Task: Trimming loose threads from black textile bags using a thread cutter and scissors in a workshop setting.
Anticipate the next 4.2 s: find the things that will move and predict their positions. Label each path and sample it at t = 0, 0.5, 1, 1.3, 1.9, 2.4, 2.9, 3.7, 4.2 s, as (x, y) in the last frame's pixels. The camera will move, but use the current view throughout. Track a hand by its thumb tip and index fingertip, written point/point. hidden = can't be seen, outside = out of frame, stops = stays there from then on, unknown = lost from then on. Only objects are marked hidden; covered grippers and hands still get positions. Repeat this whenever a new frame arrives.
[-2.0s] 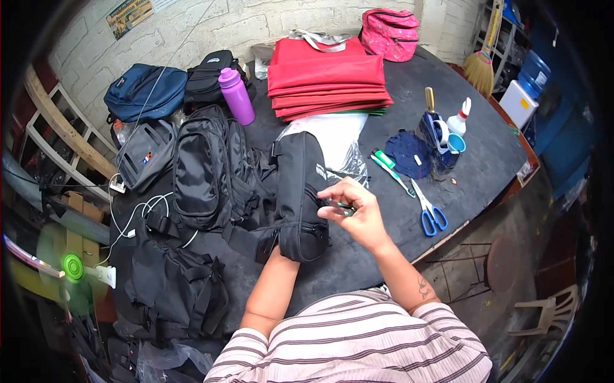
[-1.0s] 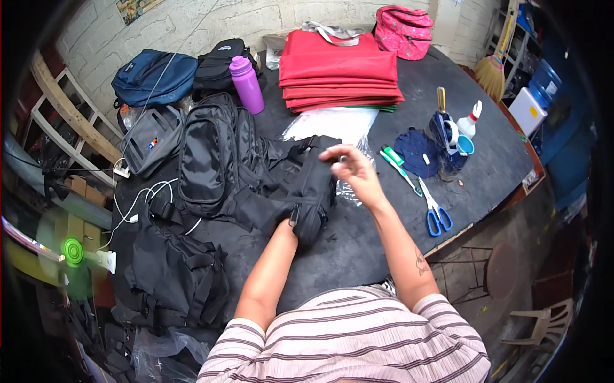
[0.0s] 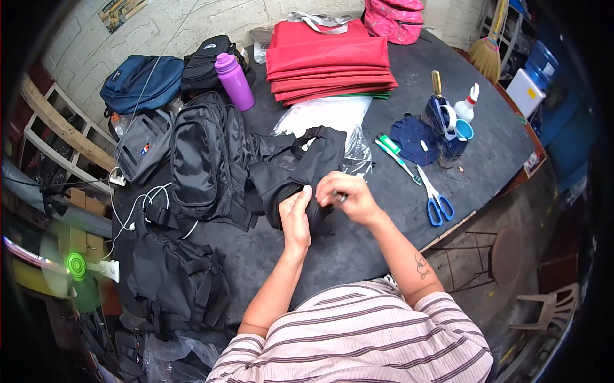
small thread snips: (340, 196) (385, 167) (363, 164) (350, 162) (342, 183) (330, 180) (346, 169) (332, 177) (350, 144)
left hand: (306, 186)/(311, 204) (298, 179)/(298, 198) (309, 188)/(317, 186) (298, 205)/(293, 193) (307, 182)/(306, 182) (304, 178)/(304, 177) (322, 174)/(319, 173) (306, 171)/(309, 169) (286, 222)/(289, 204)
right hand: (332, 198)/(324, 198) (368, 162)/(365, 173) (340, 166)/(338, 167) (337, 164)/(336, 149) (342, 194)/(349, 178) (333, 189)/(339, 177) (337, 173)/(341, 164) (337, 182)/(340, 172) (342, 147)/(346, 139)

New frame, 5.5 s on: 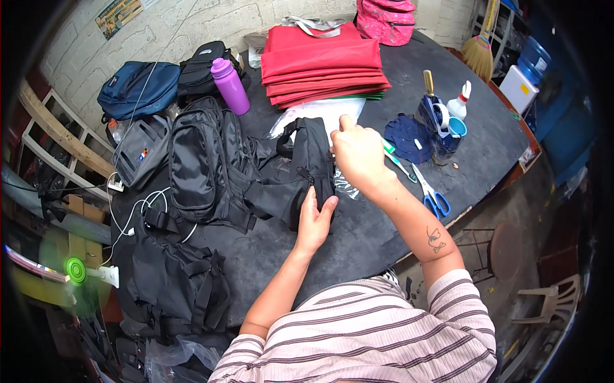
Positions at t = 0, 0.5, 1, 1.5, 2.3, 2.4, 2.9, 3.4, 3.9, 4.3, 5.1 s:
black waist bag: hidden (301, 175) (297, 171) (289, 177) (294, 176) (296, 177) (296, 178) (294, 176) (299, 175) (292, 172) (299, 172)
small thread snips: hidden (368, 159) (352, 184) (374, 162) (347, 181) (348, 182) (348, 185) (376, 173) (366, 178) (418, 158) (354, 188)
right hand: (336, 149)/(343, 145) (346, 172)/(361, 155) (330, 192)/(332, 180) (355, 162)/(348, 169) (340, 186)/(352, 181) (341, 187)/(353, 183) (340, 191)/(352, 184) (351, 186)/(352, 171) (342, 182)/(344, 185) (400, 152)/(397, 161) (345, 189)/(357, 186)

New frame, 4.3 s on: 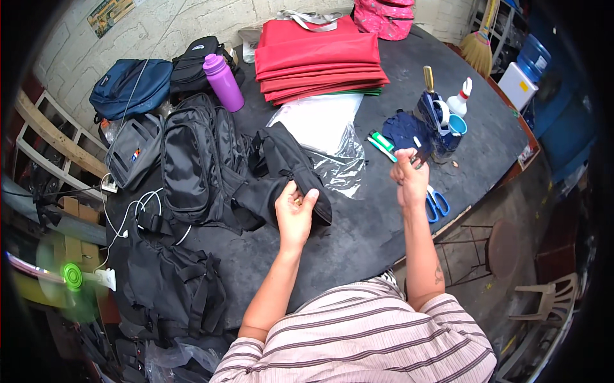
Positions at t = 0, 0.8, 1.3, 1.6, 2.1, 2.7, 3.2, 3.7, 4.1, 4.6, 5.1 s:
small thread snips: (418, 159) (352, 189) (353, 192) (353, 193) (361, 190) (355, 193) (361, 192) (355, 194) (356, 186) (360, 193) (360, 195)
left hand: (316, 190)/(313, 186) (332, 193)/(327, 183) (331, 193)/(326, 185) (332, 195)/(326, 186) (336, 195)/(330, 185) stops
right hand: (400, 152)/(396, 162) (342, 190)/(355, 187) (339, 195)/(352, 192) (342, 194)/(356, 193) (347, 190)/(359, 189) (347, 192)/(358, 196) (350, 190)/(358, 188) (350, 196)/(358, 195) (351, 183)/(350, 185) (350, 195)/(363, 193) (352, 196)/(363, 196)

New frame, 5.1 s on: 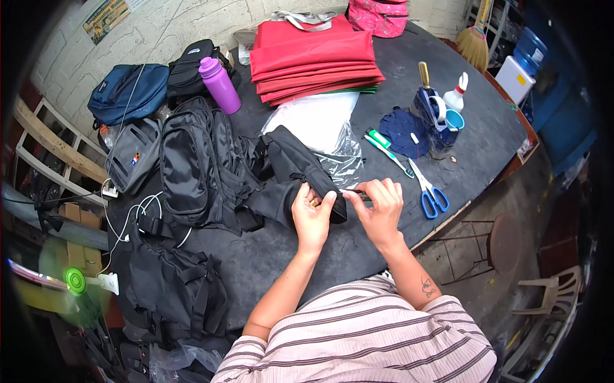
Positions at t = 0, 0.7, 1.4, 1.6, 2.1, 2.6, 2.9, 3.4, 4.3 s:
right hand: (349, 194)/(360, 193) (346, 191)/(360, 189) (345, 194)/(357, 194) (341, 195)/(354, 194) (340, 195)/(350, 196) (345, 182)/(352, 198) (346, 188)/(356, 190) (345, 194)/(357, 196) (343, 197)/(345, 186)

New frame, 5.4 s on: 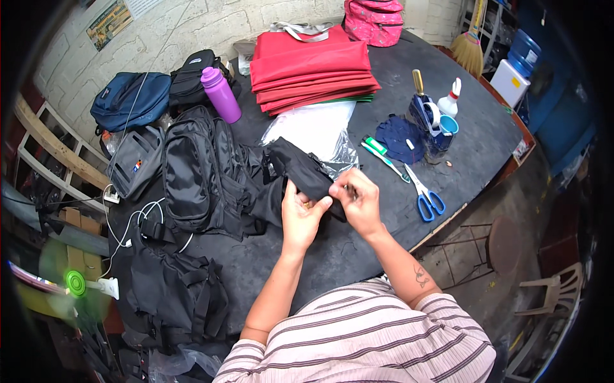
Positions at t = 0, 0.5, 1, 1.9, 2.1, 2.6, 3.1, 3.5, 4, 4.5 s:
black waist bag: (300, 179) (298, 178) (298, 178) (301, 178) (301, 178) (305, 176) (305, 173) (307, 175) (312, 176) (313, 175)
small thread snips: (350, 191) (341, 165) (345, 189) (346, 188) (348, 192) (351, 193) (341, 192) (342, 193) (318, 189) (318, 189)
left hand: (330, 199)/(312, 173) (322, 193)/(304, 169) (321, 193)/(304, 170) (326, 194)/(308, 170) (326, 194)/(307, 171) (320, 193)/(306, 167) (315, 190)/(311, 175) (297, 184)/(300, 186) (298, 185)/(303, 187) (302, 186)/(306, 185)
right hand: (332, 189)/(337, 189) (346, 176)/(346, 171) (332, 188)/(340, 186) (332, 189)/(344, 187) (332, 188)/(344, 187) (335, 207)/(341, 188) (324, 191)/(336, 192) (327, 202)/(334, 186) (332, 198)/(325, 176) (332, 195)/(323, 177)

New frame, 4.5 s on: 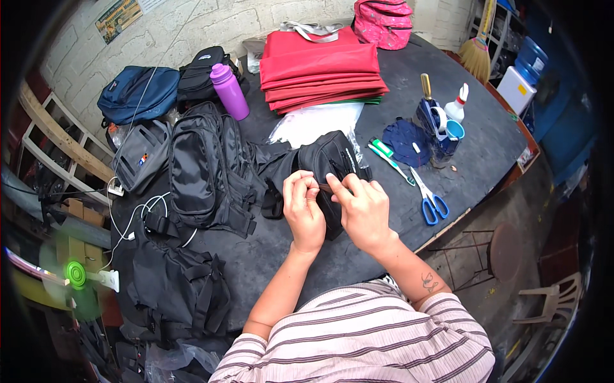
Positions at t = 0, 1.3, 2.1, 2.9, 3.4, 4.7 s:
black waist bag: (320, 175) (287, 188) (289, 188) (291, 185) (296, 186) (299, 183)
small thread snips: (325, 189) (341, 178) (323, 163) (324, 167) (329, 182) (347, 193)
left hand: (309, 185)/(313, 185) (310, 179)/(316, 175) (305, 175)/(317, 180) (324, 183)/(321, 172) (310, 179)/(305, 168) (323, 190)/(307, 164)
right hand: (338, 196)/(331, 177) (347, 179)/(342, 171) (330, 159)/(342, 158) (332, 163)/(342, 162) (337, 178)/(345, 175) (328, 204)/(335, 187)

